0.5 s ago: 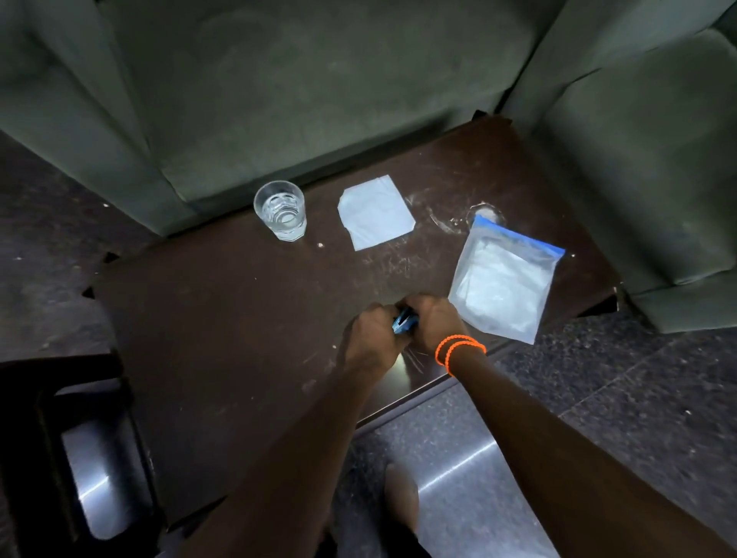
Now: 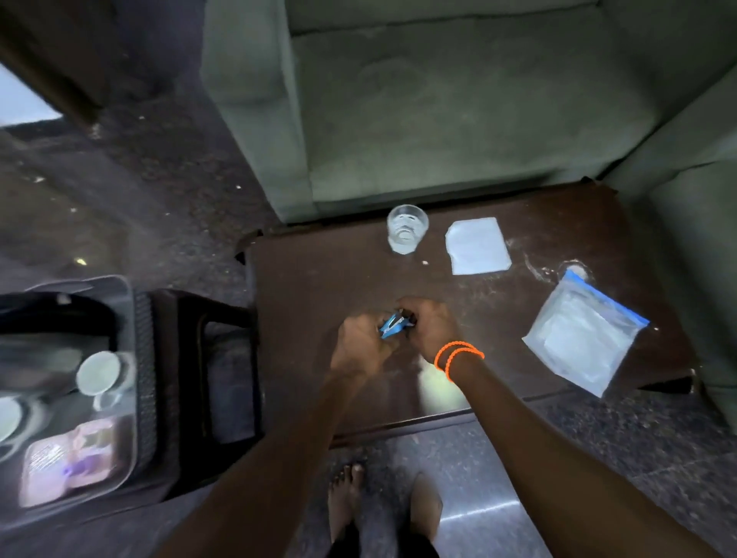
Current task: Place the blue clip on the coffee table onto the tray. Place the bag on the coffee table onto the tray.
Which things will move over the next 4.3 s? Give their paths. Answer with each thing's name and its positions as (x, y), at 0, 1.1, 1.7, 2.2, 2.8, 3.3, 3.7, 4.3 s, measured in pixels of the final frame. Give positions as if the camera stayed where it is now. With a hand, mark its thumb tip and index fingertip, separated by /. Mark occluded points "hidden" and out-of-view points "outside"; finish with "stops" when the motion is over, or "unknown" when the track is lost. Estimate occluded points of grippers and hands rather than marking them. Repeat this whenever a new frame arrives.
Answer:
blue clip: (395, 326) outside outside outside hidden hidden hidden hidden
clear zip bag with blue seal and white contents: (585, 334) (585, 334) (585, 334) (585, 334) (585, 334) (585, 335) (583, 324) (492, 315)
left hand: (394, 338)/(394, 319) (10, 472)/outside (35, 481)/(13, 462) (207, 354)/(205, 341) (517, 355)/(512, 341) (549, 334)/(536, 323) (546, 286)/(544, 323) (476, 293)/(468, 284)
right hand: (410, 335)/(393, 314) (11, 461)/outside (42, 445)/(18, 447) (252, 345)/(230, 333) (561, 379)/(557, 357) (605, 368)/(614, 373) (647, 331)/(616, 341) (517, 320)/(530, 305)

